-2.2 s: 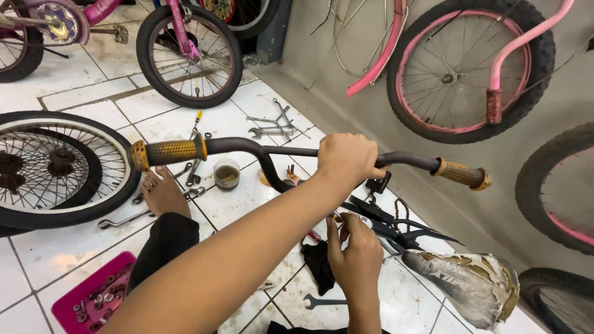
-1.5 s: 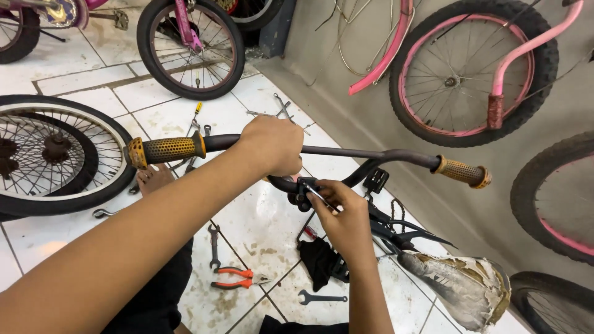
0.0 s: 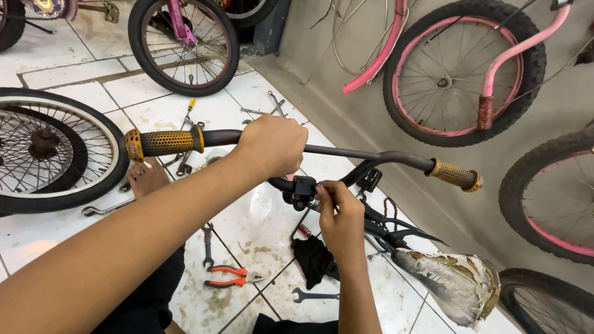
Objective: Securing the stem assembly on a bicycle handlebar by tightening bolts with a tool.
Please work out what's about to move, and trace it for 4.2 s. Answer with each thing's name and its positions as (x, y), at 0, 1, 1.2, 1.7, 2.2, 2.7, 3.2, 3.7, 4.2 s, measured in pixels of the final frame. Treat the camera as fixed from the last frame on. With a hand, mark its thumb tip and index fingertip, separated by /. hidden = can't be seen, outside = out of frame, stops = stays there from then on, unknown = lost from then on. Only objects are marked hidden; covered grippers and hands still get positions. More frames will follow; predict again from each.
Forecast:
slim silver wrench: (317, 195) (314, 191) (313, 190) (321, 195) (329, 200) (337, 207) (337, 219) (336, 213) (338, 211)
left hand: (293, 147)/(282, 154) (289, 149)/(284, 154) (289, 149)/(285, 153) (288, 146)/(284, 153) (352, 170)/(334, 148) (374, 172)/(358, 161) (378, 175)/(358, 167) (378, 169)/(353, 163) (313, 206)/(330, 195)
right hand: (320, 189)/(318, 188) (318, 187)/(318, 190) (314, 188)/(317, 193) (315, 185)/(314, 191) (316, 215)/(330, 212) (339, 213)/(344, 234) (333, 219)/(338, 242) (332, 219)/(335, 230) (340, 221)/(337, 227)

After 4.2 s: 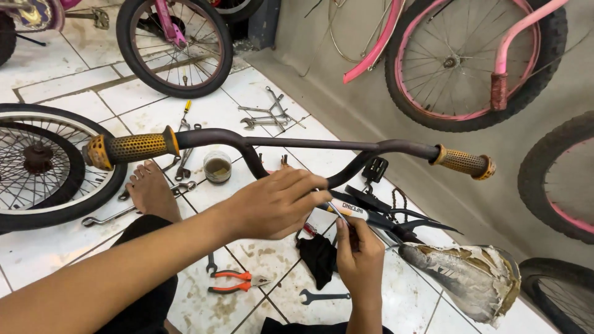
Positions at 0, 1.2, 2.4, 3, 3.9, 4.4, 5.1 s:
slim silver wrench: (338, 212) (331, 205) (299, 208) (296, 200) (295, 204) (291, 198) (291, 198)
left hand: (307, 209)/(324, 197) (291, 174)/(301, 184) (276, 221)/(265, 223) (278, 189)/(281, 178) (276, 186)/(280, 178) stops
right hand: (340, 223)/(337, 229) (345, 227)/(340, 219) (303, 218)/(297, 201) (307, 203)/(295, 195) (298, 213)/(295, 204) (297, 204)/(293, 193) (292, 201)/(288, 190)

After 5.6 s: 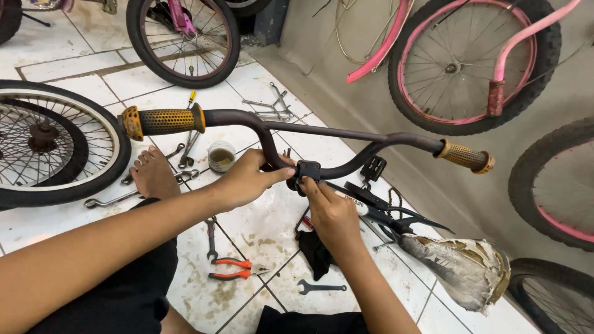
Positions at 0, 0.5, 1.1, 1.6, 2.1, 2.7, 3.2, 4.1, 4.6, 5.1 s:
slim silver wrench: (304, 186) (314, 194) (327, 202) (325, 202) (324, 202) (328, 213) (323, 210) (313, 204) (301, 190) (314, 189)
left hand: (293, 169)/(295, 161) (298, 210)/(285, 221) (375, 143)/(334, 145) (372, 141)/(329, 138) (398, 170)/(359, 155) (380, 148)/(371, 150) (377, 142)/(371, 152) (383, 152)/(371, 138) (275, 220)/(253, 217) (297, 194)/(295, 166)
right hand: (306, 187)/(302, 177) (311, 199)/(316, 186) (330, 218)/(335, 212) (327, 218)/(335, 213) (328, 220)/(334, 211) (319, 206)/(320, 218) (325, 221)/(330, 230) (311, 212)/(310, 220) (301, 193)/(299, 189) (323, 189)/(320, 182)

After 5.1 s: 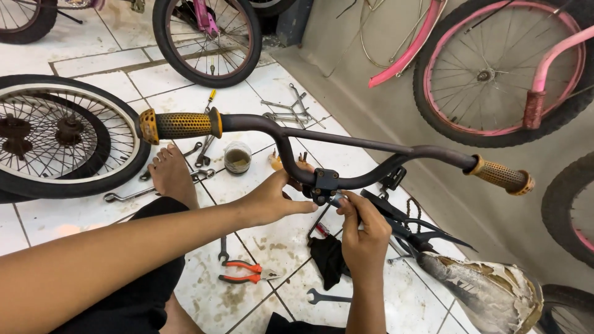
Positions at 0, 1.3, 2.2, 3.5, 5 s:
slim silver wrench: (335, 201) (339, 195) (333, 199) (352, 216) hidden
left hand: (317, 206)/(316, 175) (333, 193)/(331, 187) (328, 197)/(326, 187) (409, 178)/(405, 173) (411, 163)/(407, 169)
right hand: (344, 202)/(342, 195) (357, 193)/(339, 190) (340, 203)/(338, 192) (352, 219)/(339, 240) (351, 242)/(348, 260)

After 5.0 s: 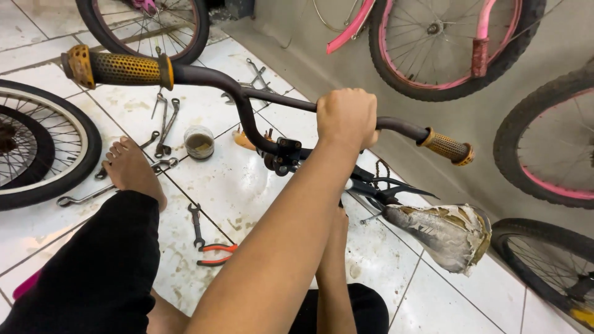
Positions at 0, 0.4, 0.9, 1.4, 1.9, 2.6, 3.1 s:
black bicycle handlebar with yellow grips: (293, 105) (279, 106) (288, 108) (284, 110) stops
slim silver wrench: hidden (314, 189) (320, 190) (317, 189) (298, 166) stops
left hand: (362, 121)/(359, 128) (354, 117)/(338, 118) (317, 142)/(310, 139) (322, 108)/(291, 83) (198, 141)/(154, 143) (159, 165)/(172, 163) (155, 156)/(160, 162)
right hand: (317, 207)/(316, 224) (312, 192)/(313, 187) (319, 199)/(319, 192) (339, 206)/(328, 185) (293, 172)/(295, 188) (294, 165)/(308, 187) (298, 172)/(331, 188)

